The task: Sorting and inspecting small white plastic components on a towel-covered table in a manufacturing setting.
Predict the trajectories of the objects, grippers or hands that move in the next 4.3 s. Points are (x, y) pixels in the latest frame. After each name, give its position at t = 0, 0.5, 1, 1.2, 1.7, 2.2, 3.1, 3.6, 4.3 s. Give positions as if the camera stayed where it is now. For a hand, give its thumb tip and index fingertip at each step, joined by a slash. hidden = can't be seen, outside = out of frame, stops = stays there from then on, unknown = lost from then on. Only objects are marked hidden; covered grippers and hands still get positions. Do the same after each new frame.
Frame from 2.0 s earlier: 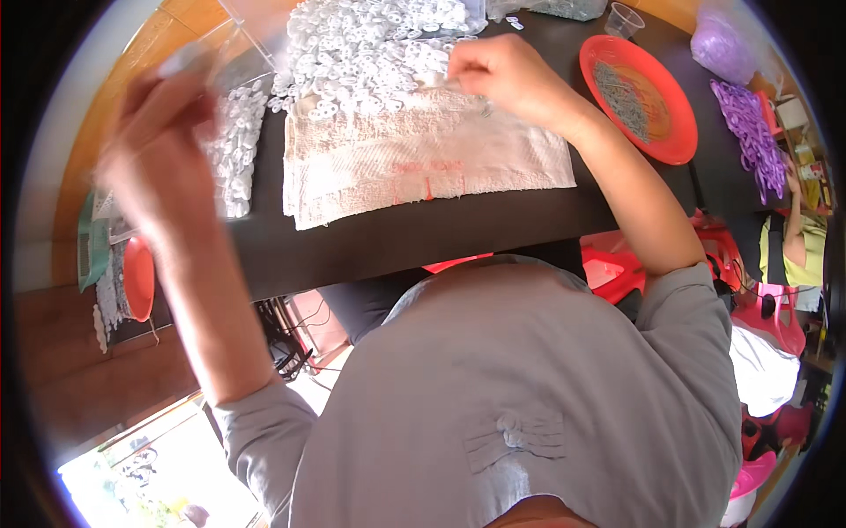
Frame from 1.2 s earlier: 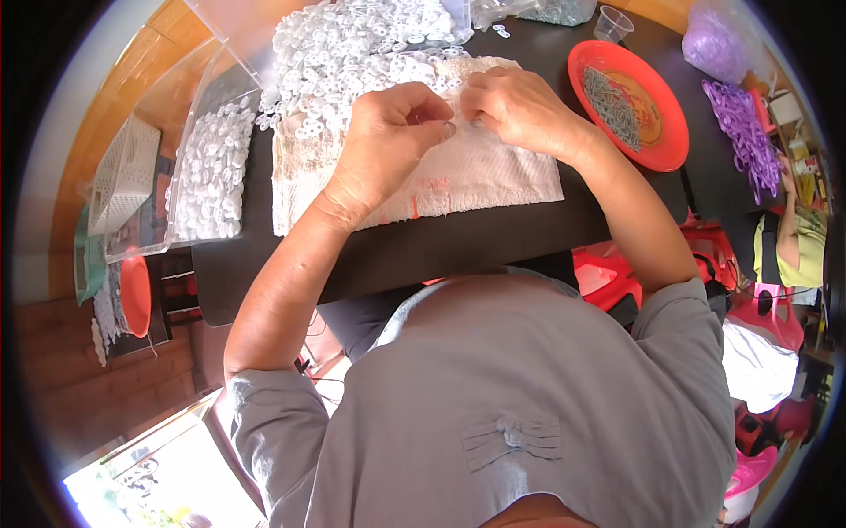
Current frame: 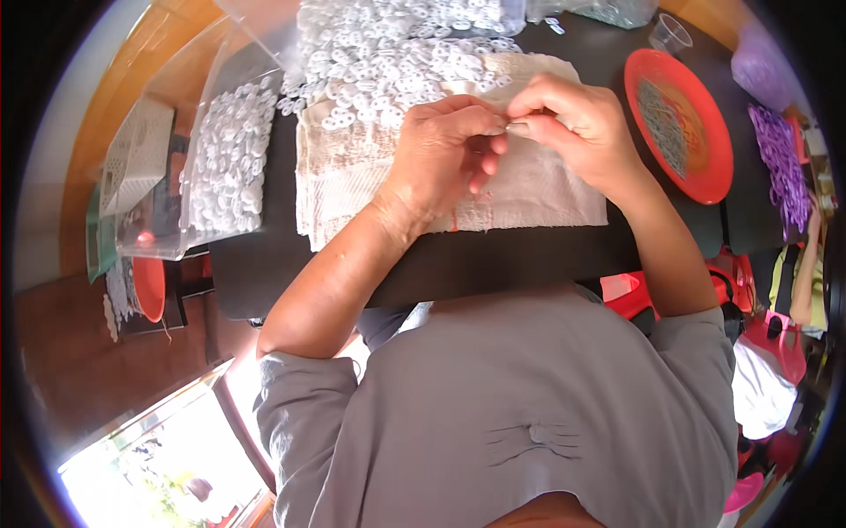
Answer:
small white plastic component: hidden hidden (445, 96) (450, 96) (465, 97) (458, 94) (459, 112) stops
small metal pin: (509, 125) (461, 120) (469, 109) (467, 106) (468, 93) (465, 96) hidden hidden hidden
left hand: (494, 117)/(502, 124) (405, 79)/(400, 69) (436, 99)/(437, 90) (440, 105)/(442, 97) (455, 95)/(458, 96) (445, 104)/(449, 99) (452, 114)/(452, 113) (448, 107)/(453, 114) (446, 108)/(454, 116)
right hand: (525, 123)/(524, 115) (475, 119)/(477, 116) (478, 111)/(478, 112) (480, 110)/(480, 111) (482, 95)/(479, 99) (481, 93)/(481, 95) (477, 109)/(470, 111) (479, 110)/(476, 108) (485, 105)/(481, 100)

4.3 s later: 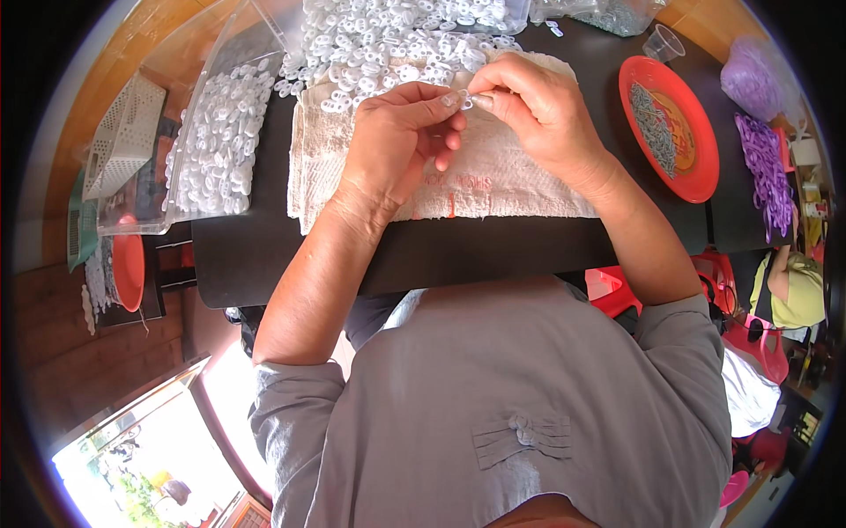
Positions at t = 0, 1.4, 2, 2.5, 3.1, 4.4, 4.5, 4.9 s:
small white plastic component: (467, 102) (341, 57) hidden hidden hidden (455, 89) stops
small white plastic ring piece: hidden hidden (482, 121) (483, 101) (485, 76) (467, 85) stops
left hand: (451, 95)/(457, 103) (340, 59)/(347, 66) (398, 75)/(403, 79) (402, 78)/(407, 79) (438, 86)/(440, 89) (452, 90)/(451, 92) stops
right hand: (490, 94)/(487, 89) (425, 69)/(417, 62) (495, 111)/(486, 108) (478, 122)/(463, 117) (487, 79)/(479, 76) (484, 83)/(470, 85) (483, 85)/(472, 90) (474, 88)/(467, 97)

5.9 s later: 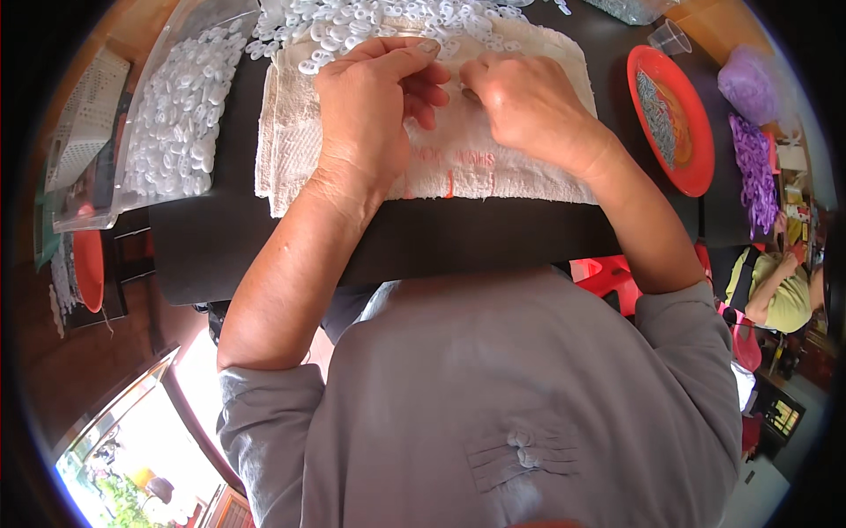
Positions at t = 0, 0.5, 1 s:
small white plastic component: (482, 62) (492, 65) (496, 85)
small white plastic ring piece: (485, 61) (492, 65) (496, 85)
left hand: (424, 51)/(428, 52) (476, 87)/(477, 59) (505, 111)/(496, 70)
right hand: (490, 98)/(478, 89) (501, 66)/(514, 84) (507, 78)/(517, 99)

